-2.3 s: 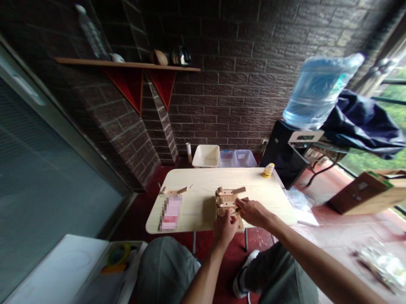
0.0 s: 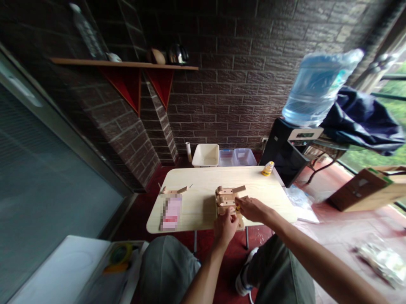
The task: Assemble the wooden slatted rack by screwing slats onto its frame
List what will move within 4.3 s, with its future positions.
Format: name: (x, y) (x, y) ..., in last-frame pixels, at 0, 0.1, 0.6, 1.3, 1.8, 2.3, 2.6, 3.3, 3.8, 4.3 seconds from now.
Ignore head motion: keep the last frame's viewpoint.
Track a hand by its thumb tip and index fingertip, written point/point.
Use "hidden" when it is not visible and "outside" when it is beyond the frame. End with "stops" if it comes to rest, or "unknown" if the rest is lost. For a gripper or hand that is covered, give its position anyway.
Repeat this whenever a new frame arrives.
right hand: (242, 208)/(238, 205) (241, 207)/(239, 204) (240, 209)/(238, 208) (239, 208)/(236, 204) (237, 207)/(235, 202) (234, 208)/(232, 207) (239, 205)/(233, 205) (240, 205)/(234, 204) (237, 204)/(233, 204) (234, 202)/(234, 203)

